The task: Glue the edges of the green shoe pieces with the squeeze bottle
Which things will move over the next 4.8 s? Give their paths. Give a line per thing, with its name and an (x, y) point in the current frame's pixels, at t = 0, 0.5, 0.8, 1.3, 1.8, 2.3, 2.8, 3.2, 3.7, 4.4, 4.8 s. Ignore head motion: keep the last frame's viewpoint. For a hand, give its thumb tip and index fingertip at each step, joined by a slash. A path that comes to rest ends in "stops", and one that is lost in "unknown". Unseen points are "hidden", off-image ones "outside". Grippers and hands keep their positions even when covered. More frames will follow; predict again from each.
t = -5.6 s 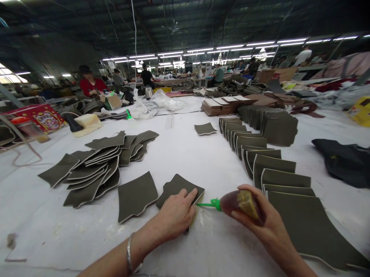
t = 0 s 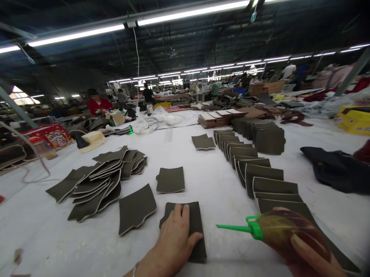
squeeze glue bottle with green nozzle: (286, 233) (266, 223) (259, 221) (248, 219) (234, 216) (228, 214) (231, 215) (231, 222) (231, 225) (231, 233) (229, 239)
green shoe piece: (184, 229) (177, 220) (176, 217) stops
left hand: (197, 233)/(190, 209) (185, 234)/(194, 217) (189, 237)/(191, 221) (191, 227)/(193, 218) (188, 218)/(200, 211) (189, 219)/(199, 216) (189, 220)/(199, 216) (188, 220)/(197, 217) stops
right hand: (290, 234)/(282, 213) (264, 225)/(267, 199) unknown

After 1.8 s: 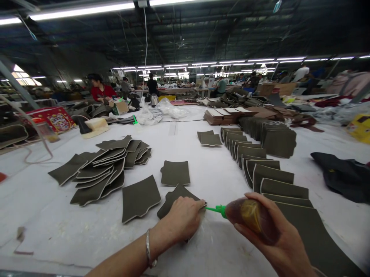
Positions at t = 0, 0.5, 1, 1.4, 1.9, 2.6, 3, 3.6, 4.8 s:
squeeze glue bottle with green nozzle: (247, 215) (241, 213) (242, 215) (242, 221) (241, 224) (240, 231) (238, 238) (246, 215) (238, 234)
left hand: (194, 213)/(205, 207) (195, 214)/(204, 212) (195, 215)/(204, 212) (194, 215)/(202, 212) (193, 216)/(200, 215) (193, 216)/(200, 213) (194, 217)/(201, 213) (194, 215)/(203, 209) (193, 214)/(203, 203)
right hand: (238, 219)/(246, 197) (231, 218)/(238, 198) (235, 216)/(241, 198) (237, 220)/(242, 201) (236, 227)/(240, 206) (236, 235)/(239, 213) (234, 237)/(237, 214) (240, 220)/(247, 202) (237, 235)/(239, 216)

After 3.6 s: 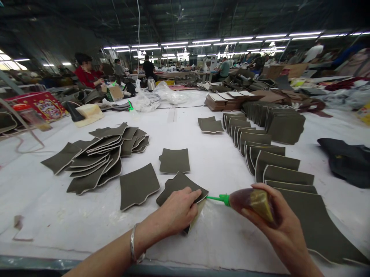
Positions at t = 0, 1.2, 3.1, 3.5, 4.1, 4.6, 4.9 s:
squeeze glue bottle with green nozzle: (250, 204) (241, 223) hidden hidden hidden (286, 200) (251, 197)
green shoe piece: (182, 196) (181, 197) (213, 127) stops
green shoe piece: (175, 161) (175, 161) (175, 161) (181, 171) (181, 184) (181, 185) (180, 188)
left hand: (194, 203)/(204, 197) (194, 202)/(204, 191) (212, 139)/(210, 139) (191, 181)/(188, 169) (197, 199)/(196, 188) (193, 192)/(200, 189) (191, 194)/(203, 186)
right hand: (243, 209)/(252, 190) (240, 224)/(242, 204) unknown

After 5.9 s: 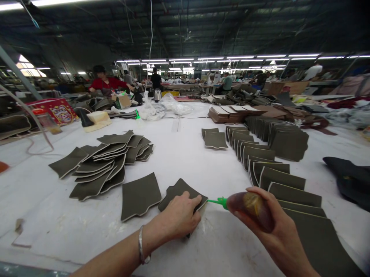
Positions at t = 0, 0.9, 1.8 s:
squeeze glue bottle with green nozzle: (247, 207) (242, 224) (243, 231)
right hand: (238, 211)/(246, 194) (237, 230)/(242, 209) (241, 226)/(245, 206)

